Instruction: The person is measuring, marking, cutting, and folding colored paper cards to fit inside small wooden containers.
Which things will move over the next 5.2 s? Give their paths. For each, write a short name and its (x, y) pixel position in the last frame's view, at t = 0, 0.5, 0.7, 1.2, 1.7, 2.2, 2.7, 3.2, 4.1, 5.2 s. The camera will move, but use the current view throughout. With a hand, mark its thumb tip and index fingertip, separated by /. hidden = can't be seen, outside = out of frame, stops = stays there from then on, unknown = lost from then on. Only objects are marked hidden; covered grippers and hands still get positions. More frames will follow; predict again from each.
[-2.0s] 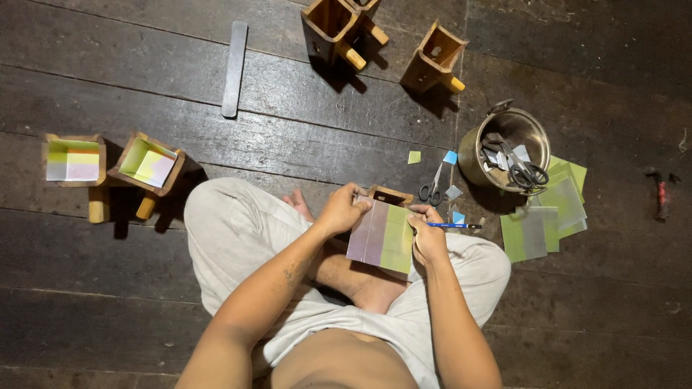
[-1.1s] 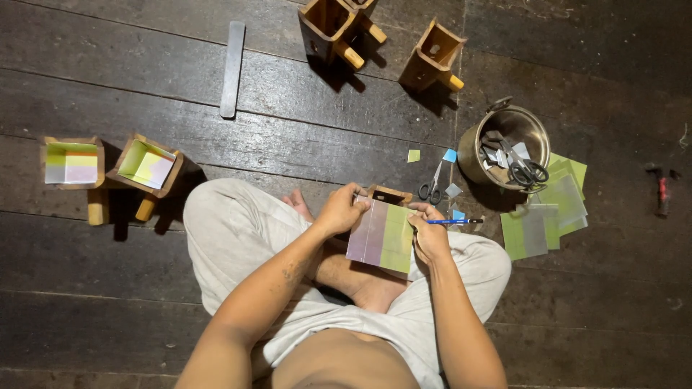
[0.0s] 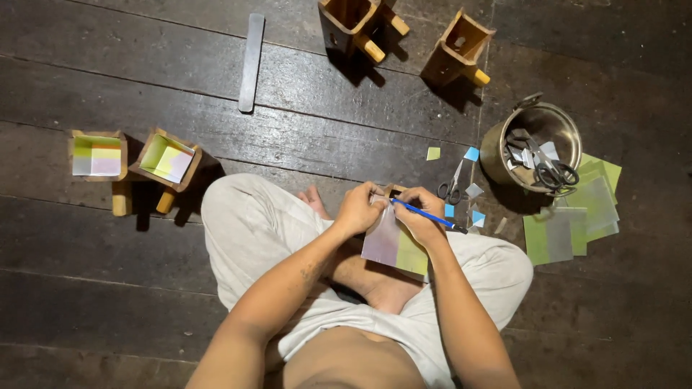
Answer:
green and lilac paper card: (396, 240) (396, 241) (396, 241) (395, 241) (396, 236) (396, 236) (396, 235) (396, 236) (407, 240) (407, 166)
blue pencil: (426, 215) (428, 213) (427, 212) (430, 211) (462, 230) (462, 228) (462, 226) (461, 224) (506, 253) (436, 217)
left hand: (384, 205)/(381, 198) (385, 205)/(382, 197) (385, 204)/(382, 197) (384, 203)/(382, 196) (385, 203)/(382, 196) (385, 202)/(382, 194) (385, 202)/(383, 195) (385, 203)/(383, 195) (387, 191)/(392, 195) (370, 182)/(362, 153)
right hand: (396, 205)/(402, 206) (395, 205)/(402, 207) (396, 206)/(402, 208) (398, 202)/(403, 202) (427, 215)/(432, 215) (426, 213)/(430, 215) (426, 214)/(431, 217) (427, 213)/(433, 214) (449, 232)/(469, 219) (443, 195)/(456, 187)

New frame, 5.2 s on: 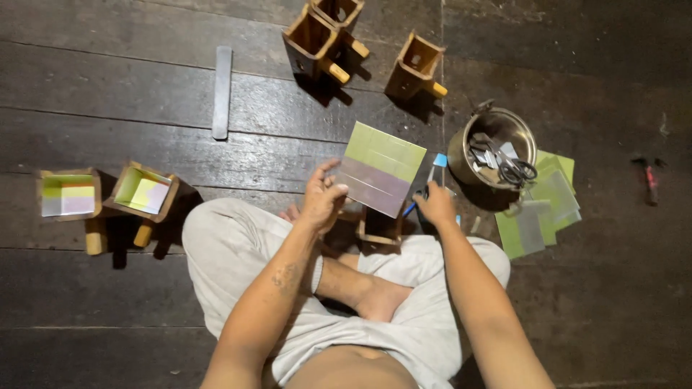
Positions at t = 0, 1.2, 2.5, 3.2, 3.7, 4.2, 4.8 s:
green and lilac paper card: (379, 170) (398, 178) (428, 210) stops
black-handled scissors: (428, 184) (423, 283) (417, 298) stops
left hand: (347, 188)/(336, 162) (382, 228)/(332, 168) (401, 268)/(374, 193) (401, 265)/(370, 189) (401, 268)/(378, 197) (406, 267)/(379, 190) (399, 269)/(377, 199)
right hand: (416, 198)/(427, 189) (409, 286)/(410, 257) (410, 321)/(388, 278) (410, 318)/(387, 273) (405, 327)/(384, 283) (404, 320)/(392, 281) (398, 325)/(393, 293)

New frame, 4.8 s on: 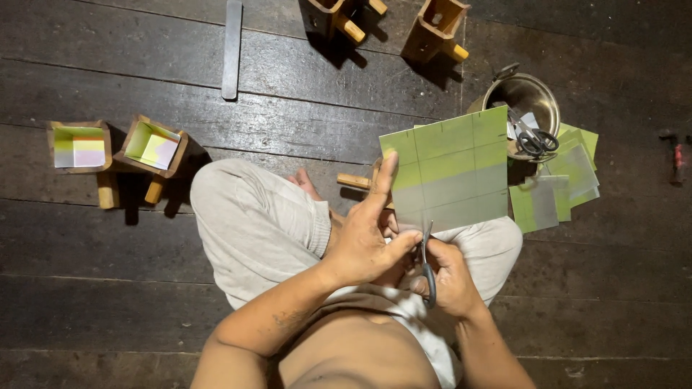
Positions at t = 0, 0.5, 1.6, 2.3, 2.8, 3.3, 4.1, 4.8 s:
green and lilac paper card: (447, 172) (446, 169) (416, 148) (422, 154) (428, 159) (433, 158) (443, 159) (441, 171)
black-handled scissors: (427, 266) (425, 260) (416, 268) (427, 248) (431, 252) (432, 252) (433, 249) (433, 226)
left hand: (411, 236)/(392, 159) (415, 233)/(389, 151) (409, 203)/(394, 160) (424, 212)/(410, 172) (433, 221)/(418, 185) (436, 220)/(420, 183) (437, 226)/(419, 183) (423, 220)/(407, 182)
right hand: (405, 293)/(402, 261) (399, 286)/(403, 256) (396, 296)/(390, 254) (398, 281)/(388, 239) (415, 270)/(402, 238) (405, 279)/(394, 249) (402, 272)/(408, 256) (417, 229)/(432, 222)

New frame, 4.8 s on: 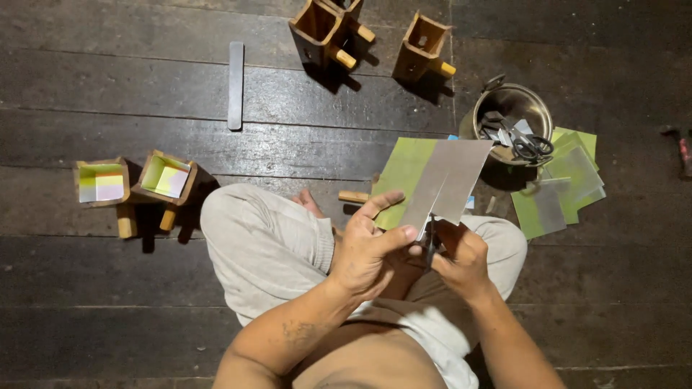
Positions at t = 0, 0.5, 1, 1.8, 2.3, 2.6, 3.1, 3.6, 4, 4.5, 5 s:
green and lilac paper card: (429, 186) (439, 190) (457, 192) (455, 176) (465, 177) (467, 179) (466, 178) (471, 176) (469, 171) (463, 169) (418, 153)
black-handled scissors: (431, 240) (481, 242) (518, 238) (436, 266) (440, 268) (439, 269) (437, 270) (439, 268) (441, 263) (439, 262) (434, 271)
left hand: (416, 230)/(401, 198) (419, 239)/(392, 195) (436, 242)/(391, 177) (422, 229)/(410, 179) (430, 232)/(416, 178) (431, 232)/(420, 180) (430, 232)/(418, 179) (433, 232)/(420, 181) (433, 232)/(419, 182) (432, 232)/(417, 182) (426, 200)/(420, 178)
right hand: (417, 244)/(431, 236) (437, 234)/(484, 219) (471, 222)/(516, 218) (412, 284)/(407, 251) (411, 279)/(409, 252) (413, 278)/(408, 252) (407, 279)/(409, 256) (414, 282)/(422, 269) (412, 278)/(420, 269) (411, 275)/(419, 267) (411, 298)/(411, 264)

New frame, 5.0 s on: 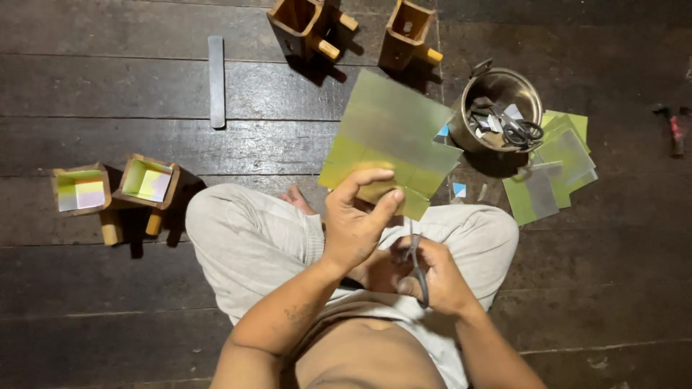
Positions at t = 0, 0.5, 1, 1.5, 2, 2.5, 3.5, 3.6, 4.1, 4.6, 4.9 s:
green and lilac paper card: (389, 145) (398, 160) (398, 162) (402, 163) (401, 157) (395, 154) (399, 155) (407, 152) (435, 168) (426, 168) (430, 164)
black-handled scissors: (416, 264) (420, 253) (420, 254) (422, 256) (419, 251) (417, 250) (488, 257) (483, 249) (507, 212) (415, 249) (417, 248)
left hand: (400, 193)/(393, 170) (411, 212)/(398, 179) (416, 216)/(404, 186) (412, 217)/(400, 182) (413, 217)/(401, 183) (403, 217)/(377, 174) (391, 200)/(352, 153) (389, 194)/(353, 152) (389, 203)/(374, 156) (396, 219)/(394, 176) (399, 222)/(398, 176)
right hand: (394, 293)/(394, 257) (392, 269)/(388, 248) (391, 270)/(391, 244) (397, 276)/(396, 252) (390, 276)/(400, 259) (394, 262)/(401, 250) (465, 213)/(497, 226) (474, 223)/(511, 239) (472, 206)/(497, 189) (397, 256)/(392, 229) (392, 259)/(390, 235)

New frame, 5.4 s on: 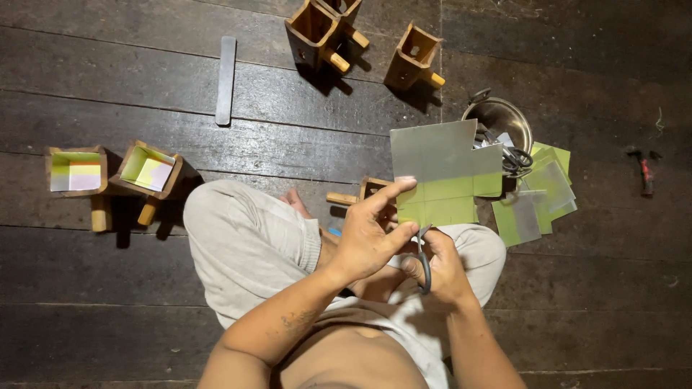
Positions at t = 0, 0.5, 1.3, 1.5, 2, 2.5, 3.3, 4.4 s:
green and lilac paper card: (443, 173) (451, 174) (444, 170) (428, 174) (415, 167) (417, 169) (424, 171) (431, 180)
black-handled scissors: (423, 257) (425, 257) (422, 255) (415, 256) (422, 252) (422, 255) (423, 256) (473, 254)
left hand: (414, 228)/(413, 184) (416, 230)/(418, 185) (418, 229)/(414, 182) (410, 207)/(414, 174) (415, 211)/(411, 182) (421, 218)/(416, 185) (431, 220)/(424, 187) (425, 220)/(387, 165)
right hand: (395, 263)/(393, 239) (400, 267)/(404, 254) (392, 264)/(405, 257) (392, 273)/(400, 255) (394, 266)/(395, 251) (395, 265)/(391, 231) (398, 269)/(399, 250) (430, 251)/(474, 226)

